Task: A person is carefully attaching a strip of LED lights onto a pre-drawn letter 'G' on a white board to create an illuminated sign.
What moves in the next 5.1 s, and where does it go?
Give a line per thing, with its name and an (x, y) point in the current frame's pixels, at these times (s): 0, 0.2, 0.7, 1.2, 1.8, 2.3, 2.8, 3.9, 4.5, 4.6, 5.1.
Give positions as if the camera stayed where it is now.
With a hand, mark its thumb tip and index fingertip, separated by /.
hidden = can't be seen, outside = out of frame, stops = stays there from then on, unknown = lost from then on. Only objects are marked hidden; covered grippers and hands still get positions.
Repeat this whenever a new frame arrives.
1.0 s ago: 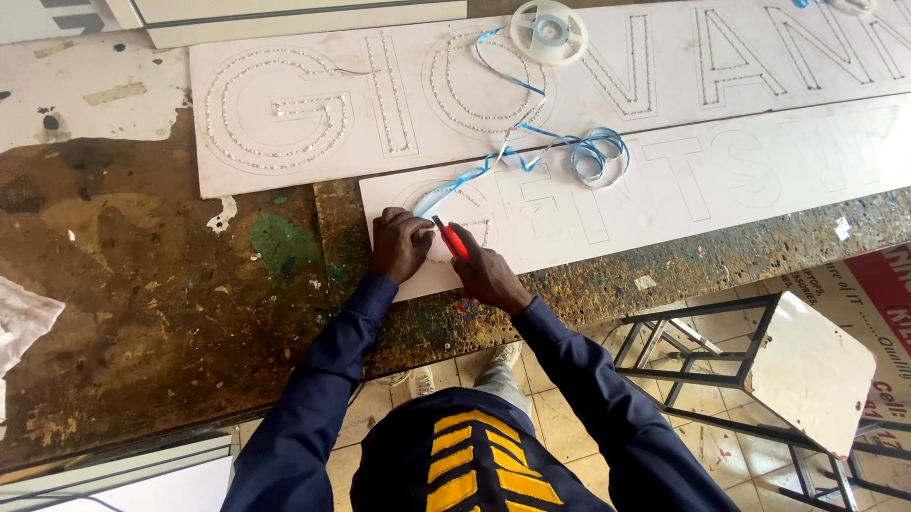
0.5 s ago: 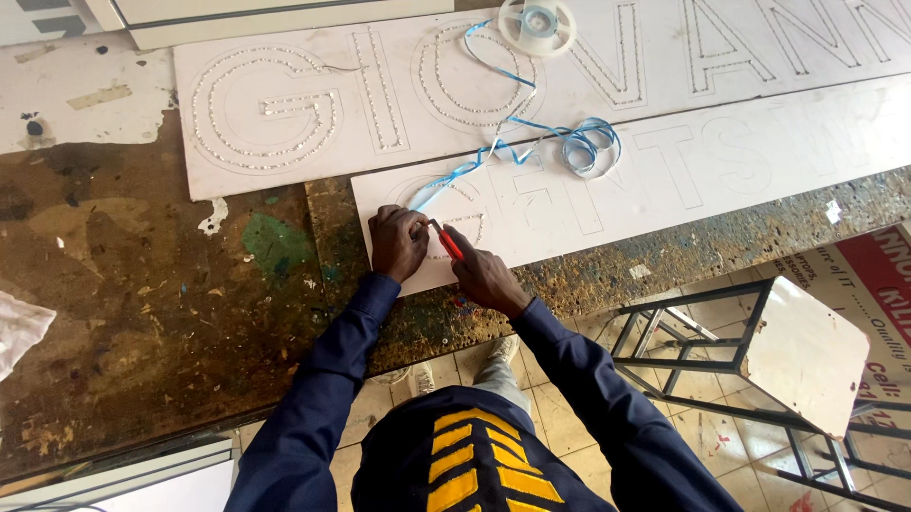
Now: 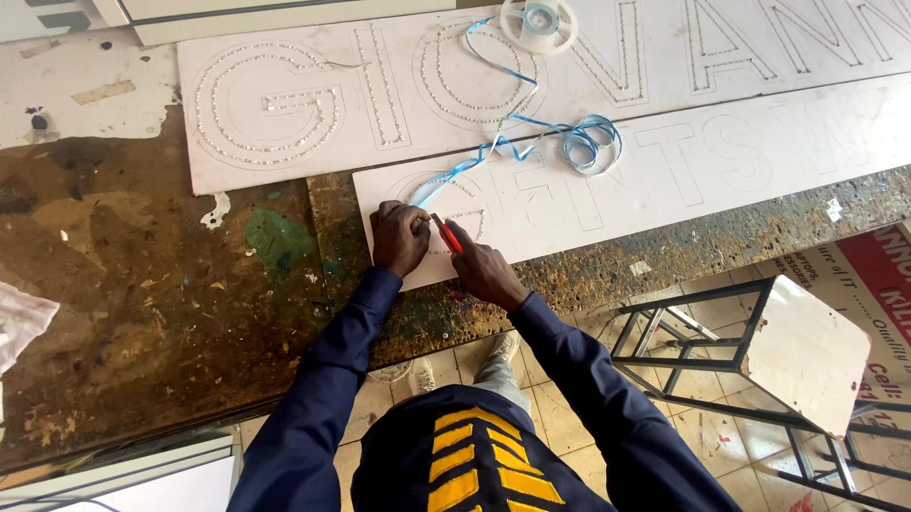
red utility knife: (450, 238) (448, 237) (447, 240) (446, 242) (443, 243) (443, 248) (454, 251) (460, 253) (475, 222) (476, 219) (452, 162)
left hand: (423, 225)/(427, 222) (422, 224)/(427, 222) (425, 225)/(428, 222) (422, 224)/(427, 221) (422, 223)/(426, 221) (423, 224)/(427, 223) (424, 219)/(423, 214) (429, 219)/(423, 202) (429, 218)/(424, 203) stops
right hand: (457, 258)/(447, 224) (455, 258)/(446, 224) (452, 260)/(445, 224) (447, 261)/(440, 224) (448, 263)/(442, 223) (447, 273)/(439, 228) (452, 273)/(453, 232) (453, 265)/(461, 239) (481, 227)/(475, 206) (475, 223)/(471, 208) (441, 178)/(443, 163)

